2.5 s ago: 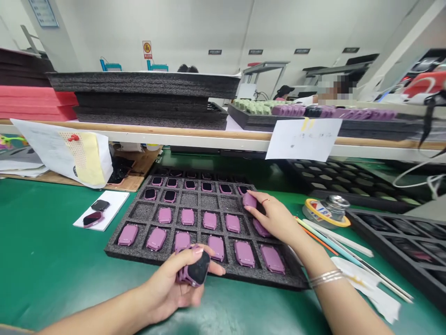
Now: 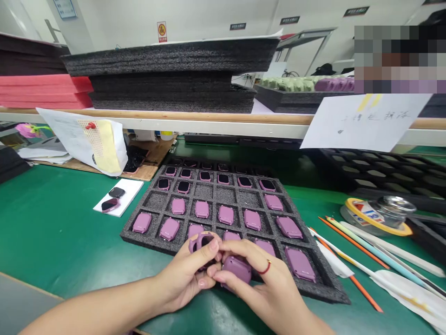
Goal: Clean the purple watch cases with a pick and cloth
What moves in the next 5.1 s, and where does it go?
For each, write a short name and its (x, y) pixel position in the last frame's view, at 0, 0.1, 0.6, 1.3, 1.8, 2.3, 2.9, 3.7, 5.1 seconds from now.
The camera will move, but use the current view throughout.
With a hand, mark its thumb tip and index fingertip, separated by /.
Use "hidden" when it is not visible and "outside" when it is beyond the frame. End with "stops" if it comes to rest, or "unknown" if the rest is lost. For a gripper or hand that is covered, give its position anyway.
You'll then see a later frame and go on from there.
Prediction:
purple watch case: (236, 272) (238, 271) (226, 265) (256, 193) (251, 198) stops
purple watch case: (207, 244) (208, 246) (206, 271) (212, 255) (217, 264) (220, 264) (221, 266) (219, 264) (223, 194)
purple watch case: (194, 245) (195, 246) (198, 273) (197, 248) (201, 267) (202, 270) (201, 272) (205, 272) (208, 259)
left hand: (222, 241)/(217, 251) (223, 240)/(218, 250) (217, 234)/(232, 254) (228, 249)/(222, 250) (213, 228)/(230, 258) (218, 229)/(232, 260) (219, 231)/(240, 262) (219, 233)/(229, 261) (214, 230)/(221, 263)
right hand: (218, 269)/(218, 249) (220, 262)/(222, 241) (226, 281)/(215, 237) (251, 201)/(247, 188) (219, 284)/(225, 264) (234, 249)/(239, 258) (278, 240)/(281, 231) (224, 291)/(217, 267) (212, 266)/(222, 253)

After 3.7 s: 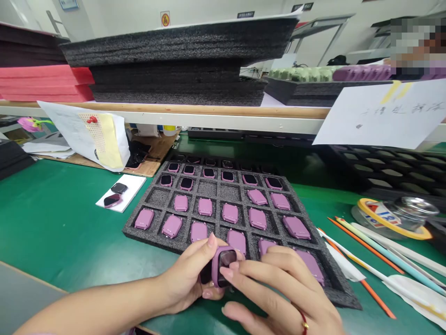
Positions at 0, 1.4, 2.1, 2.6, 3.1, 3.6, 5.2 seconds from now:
purple watch case: (224, 266) (228, 191) stops
purple watch case: (208, 271) (211, 257) (220, 259) (220, 263) (223, 265) (224, 269) (206, 189)
set of four purple watch cases: (179, 176) (179, 176) (179, 176) (179, 176) (179, 176) (179, 176) (161, 177)
left hand: (223, 233)/(233, 261) (219, 229)/(225, 263) (222, 227)/(233, 250) (222, 227)/(238, 254) (221, 227)/(235, 255) (218, 229)/(224, 257) unknown
right hand: (228, 293)/(221, 268) (216, 267)/(226, 253) (245, 242)/(246, 251) (265, 249)/(271, 240) (246, 301)/(221, 292) (216, 287)/(223, 247) (159, 181)/(159, 175)

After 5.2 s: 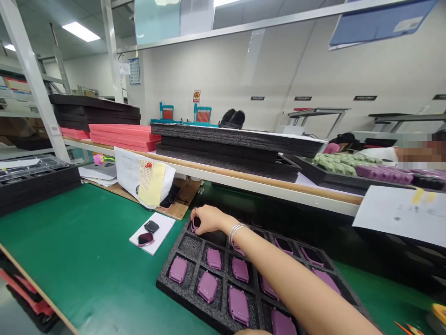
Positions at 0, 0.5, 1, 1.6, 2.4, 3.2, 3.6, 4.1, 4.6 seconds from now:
set of four purple watch cases: (196, 221) (204, 210) (218, 216) outside outside outside outside outside outside
right hand: (193, 225)/(192, 218) (201, 213)/(201, 208) (212, 217)/(213, 210) outside/(277, 294) outside/(298, 286) outside/(295, 284) outside/(263, 290) outside/(299, 278) outside/(309, 285)

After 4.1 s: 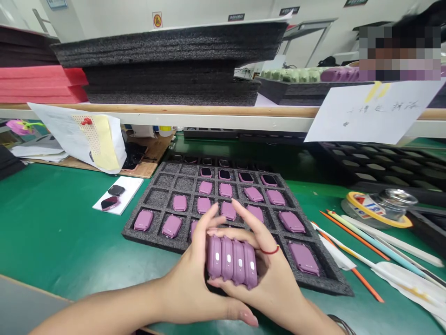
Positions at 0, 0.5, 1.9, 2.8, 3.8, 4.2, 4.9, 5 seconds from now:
set of four purple watch cases: (231, 262) (236, 259) (241, 257) (242, 259) (219, 251) stops
orange pick: (353, 270) (353, 270) (353, 270) (353, 270) (353, 270) (357, 269) outside outside
left hand: (250, 310)/(222, 209) (240, 274)/(239, 243) (234, 266)/(240, 243) (229, 266)/(240, 238) (242, 278)/(223, 233) (240, 275)/(220, 226) (235, 269)/(209, 204) (234, 266)/(210, 204)
right hand: (210, 279)/(234, 201) (220, 265)/(239, 205) (225, 265)/(238, 203) (224, 266)/(244, 204) (207, 295)/(222, 220) (356, 253)/(360, 265) outside/(429, 207) (445, 193)/(434, 191)

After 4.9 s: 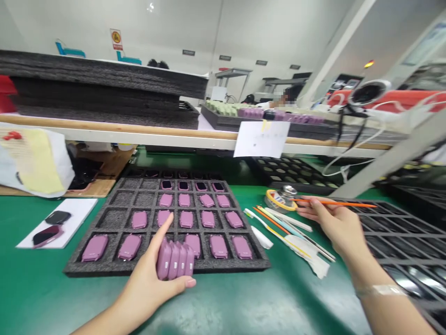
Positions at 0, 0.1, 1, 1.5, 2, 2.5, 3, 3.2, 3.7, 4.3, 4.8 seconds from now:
orange pick: (336, 203) (334, 198) (206, 278) (178, 286) (167, 293) (160, 296) (158, 295) (186, 278) (269, 228) (269, 256) (269, 256)
small folded white cloth: (262, 238) (262, 238) (262, 238) (262, 238) (262, 238) (262, 238) (262, 238) (262, 238) (262, 238) (262, 223) (172, 282)
left hand: (191, 275)/(169, 218) (190, 273)/(170, 218) (198, 285)/(182, 252) (199, 287)/(183, 252) (193, 287)/(183, 253) (192, 285)/(183, 254) (192, 289)/(183, 255) (196, 284)/(182, 254) (194, 274)/(184, 251) (194, 278)/(183, 253) (191, 282)/(180, 258)
right hand: (308, 195)/(303, 198) (307, 188)/(303, 187) (178, 278)/(173, 286) (179, 280)/(173, 285) (180, 286)/(170, 294) (176, 288)/(165, 294) (179, 285)/(168, 295) (198, 271)/(193, 279) (272, 237)/(287, 255) (249, 222)/(251, 219) (170, 272)/(165, 278)

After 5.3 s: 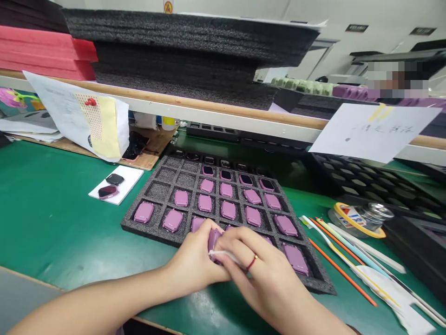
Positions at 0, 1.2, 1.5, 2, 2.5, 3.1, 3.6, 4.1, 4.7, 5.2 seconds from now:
set of four purple watch cases: (217, 244) (224, 249) (225, 248) (222, 248) (225, 252) (226, 254) (231, 259) (236, 269) (232, 273) (232, 269)
small folded white cloth: (226, 258) (289, 233) (365, 250) (354, 284) stops
stained white cloth: (390, 293) (390, 293) (390, 293) (390, 294) (286, 248) (255, 238) (360, 257) stops
left hand: (236, 271)/(222, 242) (245, 275)/(224, 241) (243, 271)/(226, 241) (242, 266)/(227, 240) (245, 280)/(225, 242) (247, 279)/(224, 242) (259, 294)/(234, 229) (274, 308)/(258, 258) (258, 299)/(249, 255) (246, 285)/(238, 236)
right hand: (222, 252)/(216, 257) (275, 226)/(274, 220) (337, 236)/(350, 244) (367, 260)/(377, 269) (278, 236)/(280, 244) (253, 224)/(244, 229) (224, 283)/(230, 214) (220, 284)/(240, 226) (276, 254)/(238, 211) (227, 282)/(236, 235)

